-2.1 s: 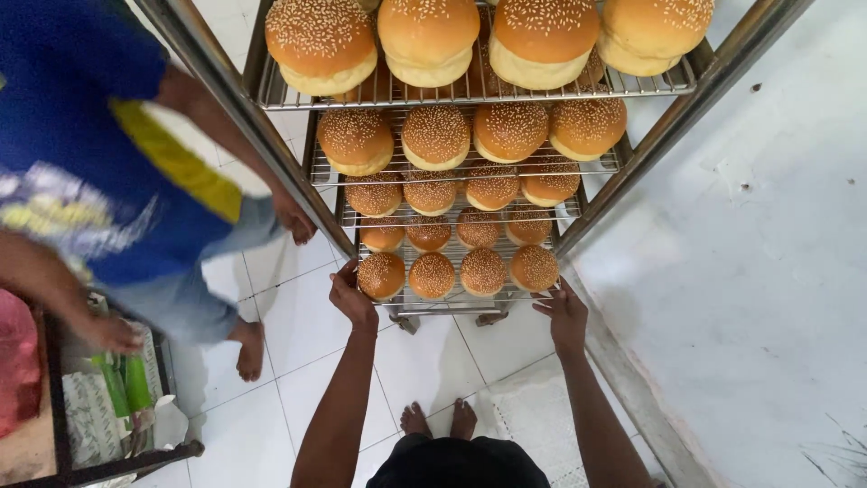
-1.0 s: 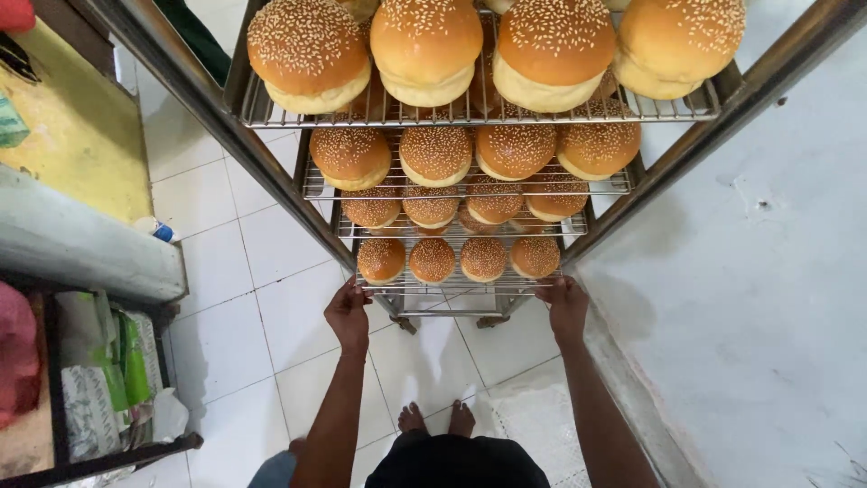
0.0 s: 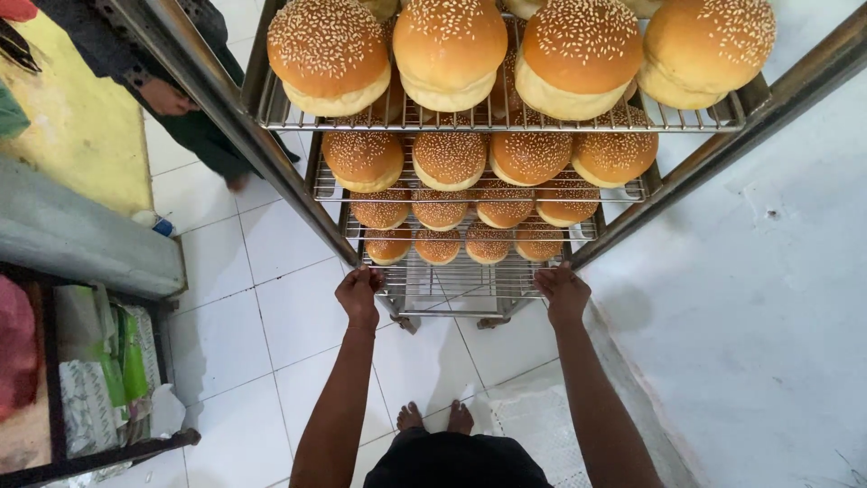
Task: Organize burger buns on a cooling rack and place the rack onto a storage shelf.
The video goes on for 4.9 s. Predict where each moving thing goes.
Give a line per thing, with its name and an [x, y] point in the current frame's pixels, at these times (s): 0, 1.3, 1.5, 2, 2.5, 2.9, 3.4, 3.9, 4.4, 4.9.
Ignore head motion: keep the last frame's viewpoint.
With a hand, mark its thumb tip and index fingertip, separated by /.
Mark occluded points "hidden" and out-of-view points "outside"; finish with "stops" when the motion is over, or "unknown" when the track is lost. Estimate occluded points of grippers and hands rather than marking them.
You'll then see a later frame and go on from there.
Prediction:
wire rack loaded with buns: [462, 245] [455, 240] [452, 241] [449, 250] [440, 258] stops
empty wire cooling rack: [461, 283] [461, 283] [461, 283] [461, 283] [461, 283] [445, 291] [450, 292] [448, 284] [452, 285] [463, 310]
left hand: [364, 265]/[371, 271] [361, 260]/[366, 262] [360, 261]/[366, 265] [360, 263]/[365, 265] [353, 294]/[353, 293] [370, 298]/[372, 300] [372, 303]/[376, 303] [374, 300]/[376, 296] [376, 312]/[379, 308] [382, 350]/[386, 346]
right hand: [566, 261]/[551, 270] [554, 254]/[549, 255] [551, 256]/[546, 258] [553, 262]/[545, 272] [544, 294]/[540, 293] [534, 304]/[531, 308] [533, 310]/[531, 308] [542, 295]/[533, 293] [543, 294]/[539, 293] [556, 326]/[551, 325]

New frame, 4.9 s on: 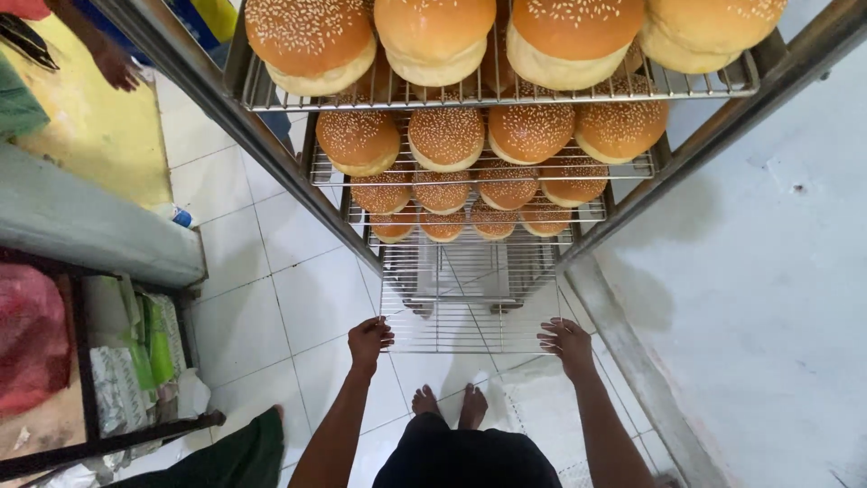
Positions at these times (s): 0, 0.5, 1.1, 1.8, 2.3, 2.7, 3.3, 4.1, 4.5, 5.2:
empty wire cooling rack: [469, 285] [468, 292] [462, 294] [469, 324] [474, 345] [475, 356] [489, 366] outside outside outside
left hand: [382, 319]/[386, 317] [377, 329]/[382, 326] [369, 338]/[374, 336] [384, 307]/[390, 300] [401, 283]/[407, 277] [410, 278]/[417, 276] [414, 280]/[422, 282] [406, 359]/[429, 380] [431, 445]/[434, 458] [415, 418]/[406, 432]
right hand: [555, 322]/[551, 320] [552, 351]/[547, 342] [482, 368]/[487, 347] [478, 423]/[492, 393] [492, 463]/[504, 429] outside/[507, 455] outside outside outside outside

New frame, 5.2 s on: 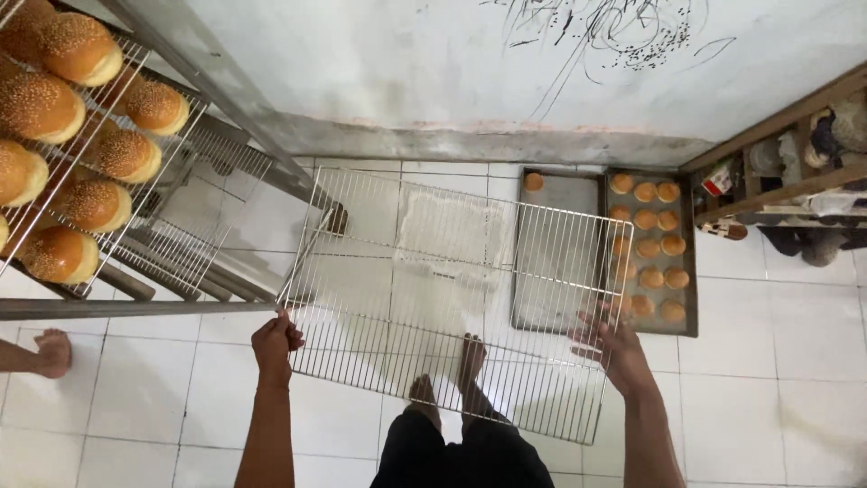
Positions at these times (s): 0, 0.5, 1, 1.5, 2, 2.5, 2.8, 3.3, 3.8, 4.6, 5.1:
empty wire cooling rack: [454, 298] [440, 307] [446, 282] [454, 276] [453, 269] [455, 252] [453, 247] [453, 245] [453, 245] [448, 242] [448, 239]
left hand: [283, 311]/[293, 325] [285, 309]/[290, 325] [327, 276]/[333, 290] [345, 261]/[352, 273] [352, 257]/[359, 268] [368, 242]/[371, 252] [365, 243]/[369, 252] [372, 244]/[370, 251] [389, 250]/[368, 245] [385, 254]/[369, 256] [406, 260]/[391, 240]
right hand: [603, 323]/[599, 305] [571, 358]/[582, 339] [542, 322]/[552, 308] [541, 324]/[552, 313] [543, 304]/[542, 300] [529, 285]/[527, 285] [528, 276]/[526, 277] [525, 270]/[527, 270] [508, 273]/[530, 269] [509, 261]/[532, 255] [482, 267]/[501, 254]

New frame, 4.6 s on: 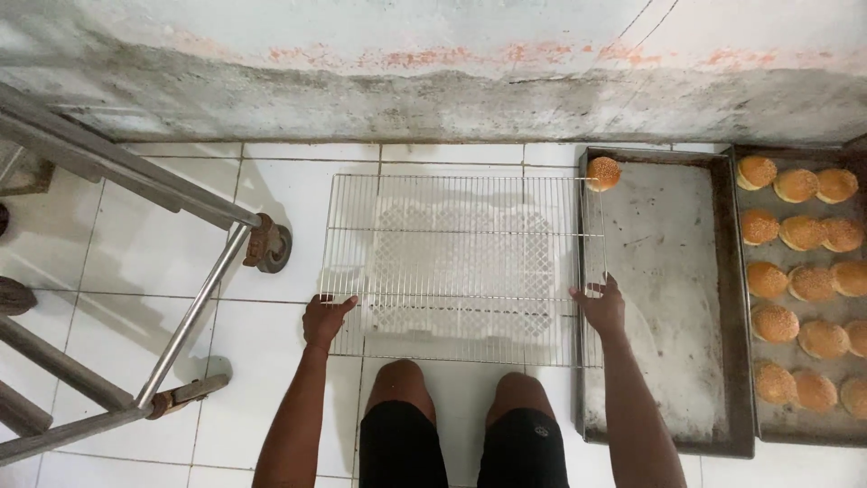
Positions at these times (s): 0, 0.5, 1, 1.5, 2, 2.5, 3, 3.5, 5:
empty wire cooling rack: [463, 267] [461, 262] [464, 260] [463, 260] [464, 260] [464, 257] [459, 255] [449, 255] [452, 245]
left hand: [358, 299]/[333, 302] [392, 307]/[363, 275] [404, 318]/[384, 289] [402, 317]/[381, 288] [403, 318]/[381, 290] [402, 315]/[380, 286] [405, 322]/[383, 289] [401, 321]/[378, 288] [404, 310]/[385, 279]
right hand: [571, 289]/[607, 274] [527, 307]/[560, 281] [505, 319]/[533, 290] [505, 317]/[532, 287] [504, 314]/[533, 284] [502, 315]/[530, 284] [498, 313]/[526, 279] [496, 313]/[525, 278] [531, 347]/[558, 318]

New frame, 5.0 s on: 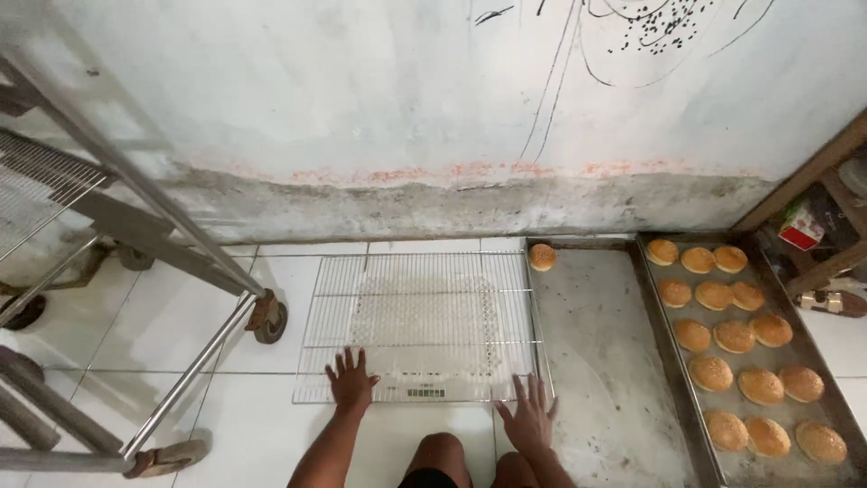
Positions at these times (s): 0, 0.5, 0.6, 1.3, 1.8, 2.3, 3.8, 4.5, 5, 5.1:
sesame burger bun: [542, 256] [542, 256] [542, 256] [542, 256] [542, 256] [555, 270] [565, 277] [518, 277] stops
left hand: [378, 377]/[361, 348] [438, 388]/[426, 362] [462, 388]/[451, 362] [543, 339]/[532, 307] [552, 285]/[548, 255] [549, 276]/[557, 249] [553, 277]/[550, 258] [505, 282]/[504, 259] stops
right hand: [494, 401]/[516, 372] [507, 396]/[526, 379] [514, 392]/[531, 376] [557, 359]/[579, 338] [560, 316]/[584, 295] [550, 287]/[580, 266] [554, 280]/[591, 258] [512, 283]/[543, 255] stops

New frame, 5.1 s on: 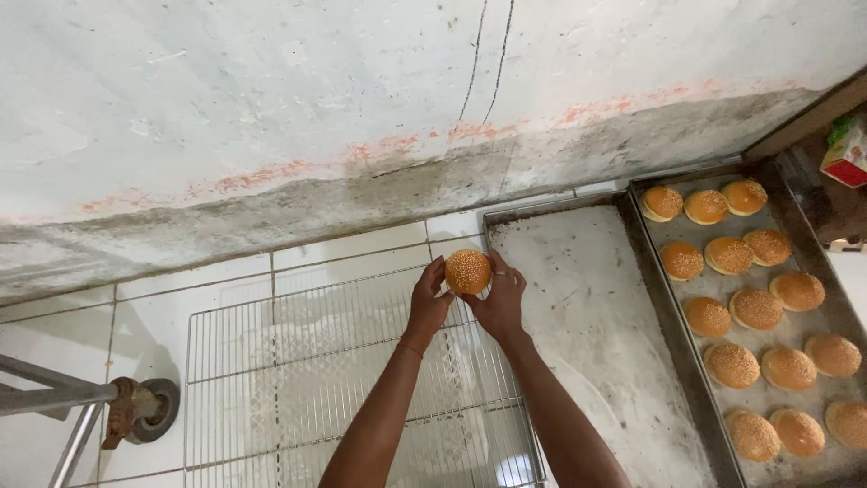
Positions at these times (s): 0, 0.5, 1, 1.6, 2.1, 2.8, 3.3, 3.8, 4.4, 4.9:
empty wire cooling rack: [356, 388] [356, 388] [356, 388] [356, 388] [356, 388] [356, 388] [356, 388] [356, 388] [356, 388] [320, 375]
sesame burger bun: [467, 271] [465, 271] [466, 270] [464, 268] [459, 272] [456, 276] [456, 273] [455, 272] [435, 258] [435, 258]
left hand: [455, 291]/[443, 257] [454, 290]/[441, 256] [454, 292]/[441, 257] [453, 292]/[439, 257] [457, 302]/[430, 252] [455, 301]/[435, 263] [454, 299]/[435, 260] [450, 302]/[429, 260] [309, 452]/[261, 416] [310, 457]/[275, 410]
right hand: [457, 293]/[492, 250] [457, 293]/[490, 251] [455, 295]/[481, 255] [454, 293]/[487, 245] [453, 300]/[482, 246] [454, 300]/[474, 247] [452, 299]/[477, 246] [455, 299]/[478, 251] [465, 428]/[504, 377] [396, 461]/[419, 395]

